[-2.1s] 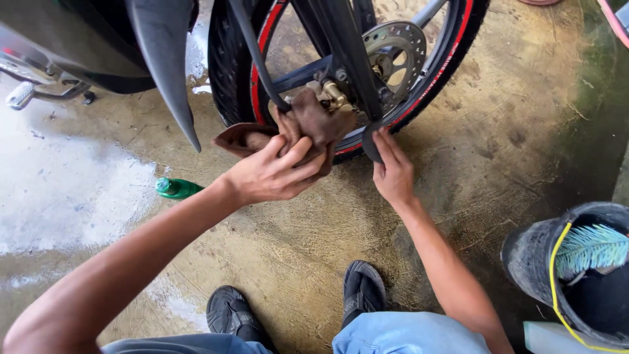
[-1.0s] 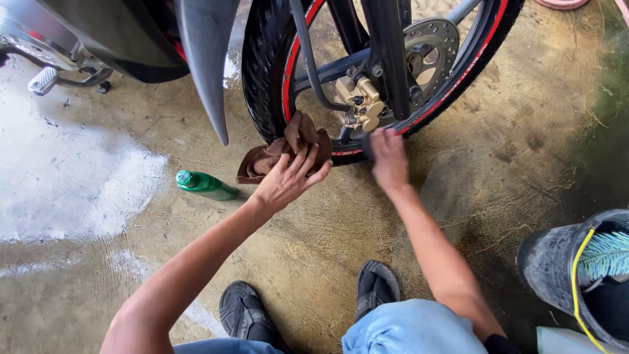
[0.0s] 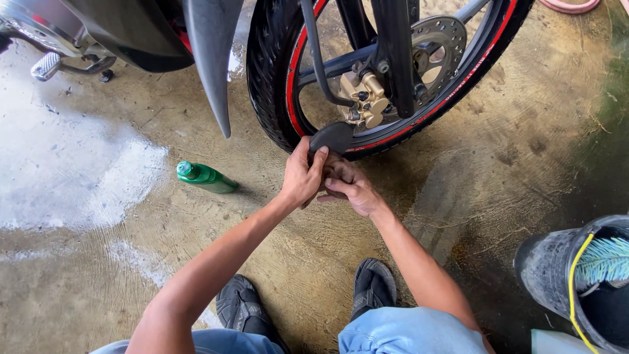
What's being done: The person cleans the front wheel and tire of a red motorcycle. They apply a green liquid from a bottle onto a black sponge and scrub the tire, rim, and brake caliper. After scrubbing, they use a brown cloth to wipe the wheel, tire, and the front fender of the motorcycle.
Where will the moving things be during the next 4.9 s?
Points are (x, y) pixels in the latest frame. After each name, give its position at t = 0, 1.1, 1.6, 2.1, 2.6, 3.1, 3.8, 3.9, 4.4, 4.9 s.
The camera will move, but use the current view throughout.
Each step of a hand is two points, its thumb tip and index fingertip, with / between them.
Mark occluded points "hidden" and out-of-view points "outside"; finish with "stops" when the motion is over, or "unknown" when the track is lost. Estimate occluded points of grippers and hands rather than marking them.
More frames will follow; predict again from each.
brown cloth: (332, 175) (318, 142) (303, 132) (334, 141) (362, 151) (349, 153) (358, 149) (359, 148) (281, 90) (275, 59)
round black sponge: (332, 139) (248, 182) (267, 150) (274, 148) (280, 156) (294, 169) (283, 169) (277, 169) (238, 172) (231, 163)
left hand: (327, 148)/(324, 148) (258, 185)/(252, 187) (271, 156)/(257, 151) (289, 146)/(257, 127) (294, 157)/(265, 142) (300, 167)/(277, 157) (291, 168)/(272, 157) (286, 168)/(266, 157) (248, 172)/(223, 156) (234, 164)/(224, 151)
right hand: (322, 180)/(321, 169) (315, 153)/(321, 135) (302, 137)/(307, 115) (343, 161)/(334, 143) (367, 160)/(364, 147) (354, 158)/(357, 143) (359, 158)/(364, 143) (356, 158)/(361, 142) (279, 113)/(290, 72) (273, 83)/(282, 49)

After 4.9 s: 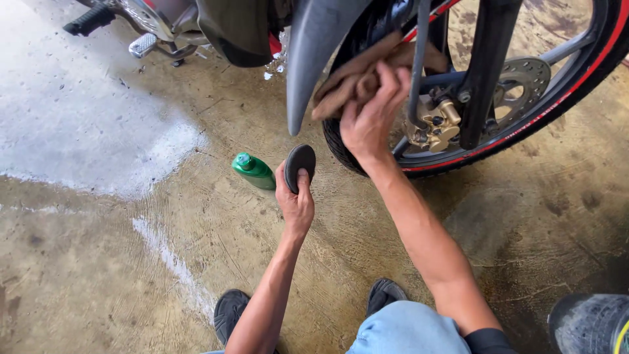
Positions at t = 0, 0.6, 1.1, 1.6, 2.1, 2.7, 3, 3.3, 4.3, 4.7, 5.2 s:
brown cloth: (362, 77) (355, 104) (382, 183) (406, 202) (411, 216) (439, 180) (488, 103) (487, 101) (491, 106) (502, 147) (485, 170)
round black sponge: (300, 167) (302, 159) (330, 162) (373, 169) (405, 176) (584, 67) (520, 57) hidden hidden hidden hidden
left hand: (302, 168)/(295, 155) (306, 166)/(299, 156) (329, 169)/(340, 167) (369, 170)/(357, 143) (405, 176)/(397, 172) (437, 189)/(423, 187) (492, 131)/(497, 116) (488, 131)/(492, 117) (510, 141)/(499, 100) (509, 120)/(471, 154) (513, 93)/(506, 63)
right hand: (352, 97)/(373, 69) (348, 121)/(357, 98) (376, 187)/(373, 133) (403, 207)/(413, 152) (444, 170)/(408, 157) (580, 77)/(615, 54) (547, 61)/(531, 39) (527, 52)/(501, 55) (488, 118)/(483, 107) (495, 161)/(485, 139) (526, 176)/(530, 175)

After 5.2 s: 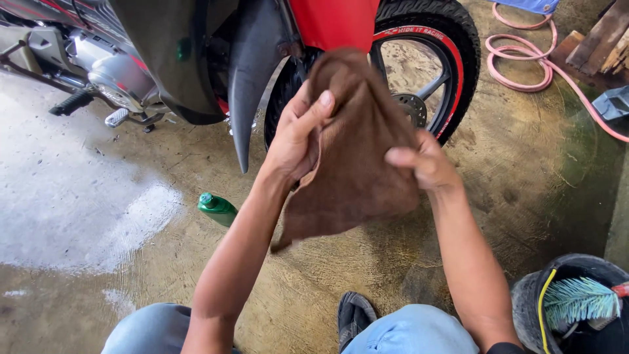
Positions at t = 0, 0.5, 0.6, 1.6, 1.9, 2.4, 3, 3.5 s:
brown cloth: (349, 152) (365, 129) (382, 153) outside outside outside outside outside
left hand: (334, 99)/(335, 82) (335, 152)/(318, 121) (351, 167)/(294, 96) (265, 64)/(254, 32) (260, 67)/(252, 34) outside outside outside
right hand: (382, 154)/(390, 155) (395, 95)/(396, 71) (391, 118)/(378, 81) outside outside outside outside outside

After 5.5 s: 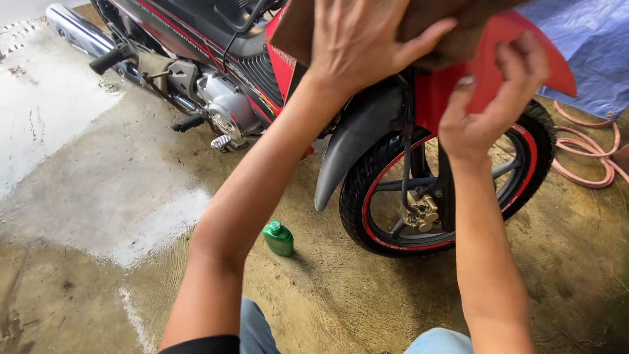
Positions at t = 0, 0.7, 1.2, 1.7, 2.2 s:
brown cloth: hidden (404, 59) (295, 121) (260, 192) (285, 229)
green plastic bottle: (278, 239) (278, 239) (278, 239) (281, 230) (298, 247)
right hand: (462, 76)/(491, 46) (385, 145)/(382, 135) (318, 212)/(312, 195) (278, 243)/(290, 213) (298, 250)/(306, 241)

